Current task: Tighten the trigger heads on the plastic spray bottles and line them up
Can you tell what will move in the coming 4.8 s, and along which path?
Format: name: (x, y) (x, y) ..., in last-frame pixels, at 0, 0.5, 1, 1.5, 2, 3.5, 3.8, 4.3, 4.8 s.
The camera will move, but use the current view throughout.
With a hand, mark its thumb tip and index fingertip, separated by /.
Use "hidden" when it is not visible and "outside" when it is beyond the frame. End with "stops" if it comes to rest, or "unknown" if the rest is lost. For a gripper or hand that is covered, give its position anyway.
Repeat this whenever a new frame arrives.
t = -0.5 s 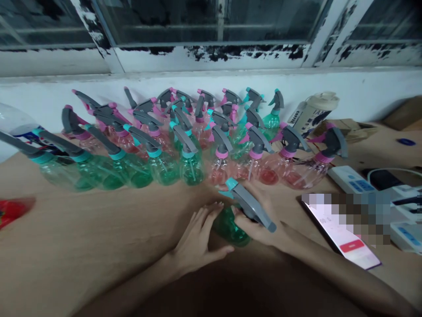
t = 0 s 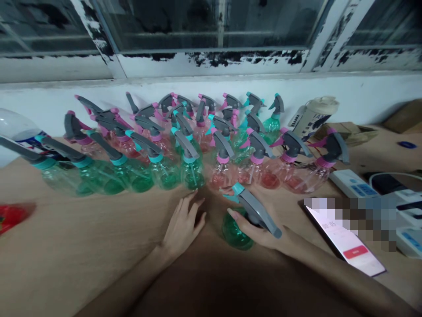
right hand: (234, 212)/(236, 202) (233, 209)/(234, 209) (233, 210)/(228, 200) (236, 213)/(229, 202) (231, 209)/(235, 210) (231, 206)/(226, 196) (232, 205)/(228, 196) (229, 208)/(235, 206) (232, 205)/(228, 193)

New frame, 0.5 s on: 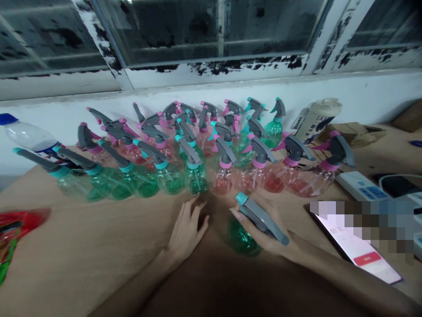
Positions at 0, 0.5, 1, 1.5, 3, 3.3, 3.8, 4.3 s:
left hand: (206, 217)/(207, 205) (207, 217)/(209, 205) (207, 221)/(211, 210) (207, 221)/(213, 212) (208, 221)/(210, 207) stops
right hand: (237, 215)/(238, 215) (237, 215)/(232, 206) (240, 218)/(233, 207) (235, 214)/(239, 215) (235, 212)/(230, 201) (236, 210)/(232, 202) (233, 214)/(239, 212) (236, 210)/(232, 198)

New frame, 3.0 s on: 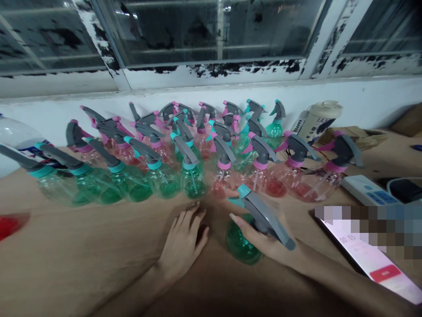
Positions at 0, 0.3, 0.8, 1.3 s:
right hand: (234, 217)/(228, 204) (236, 215)/(231, 205) (232, 219)/(239, 217) (236, 215)/(230, 200)

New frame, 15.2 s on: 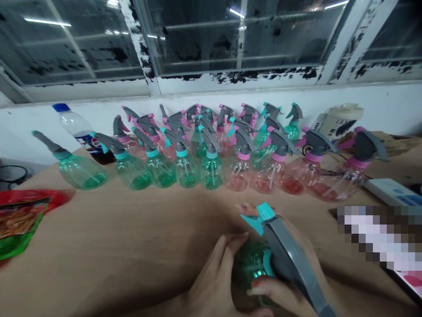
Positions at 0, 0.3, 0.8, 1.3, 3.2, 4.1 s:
green spray bottle with grey trigger head: (264, 267) (223, 262) (96, 208) (101, 182) (103, 168) (103, 168)
green spray bottle with grey trigger head: (132, 168) (132, 168) (132, 168) (132, 168) (127, 207) (258, 236)
right hand: (250, 279)/(248, 213) outside/(233, 222) (223, 275)/(218, 252) (223, 274)/(219, 258) (227, 271)/(223, 263) (251, 217)/(255, 194)

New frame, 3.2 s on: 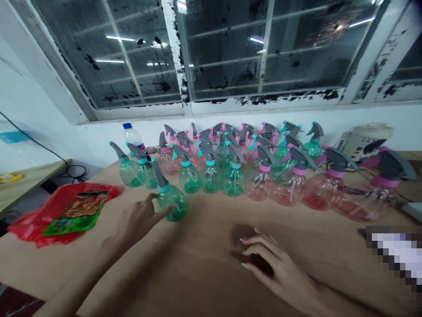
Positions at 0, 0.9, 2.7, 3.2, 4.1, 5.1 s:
green spray bottle with grey trigger head: (171, 199) (280, 234) (287, 224) (291, 225) (294, 220) (295, 214)
left hand: (177, 207)/(163, 201) (290, 266)/(260, 230) (244, 232)/(248, 224) (244, 233)/(248, 218) (248, 231)/(247, 216) (248, 230)/(247, 214)
right hand: (250, 265)/(246, 258) (273, 216)/(277, 198) (273, 218)/(270, 194) (276, 215)/(274, 203) (280, 215)/(280, 204) (281, 215)/(280, 190)

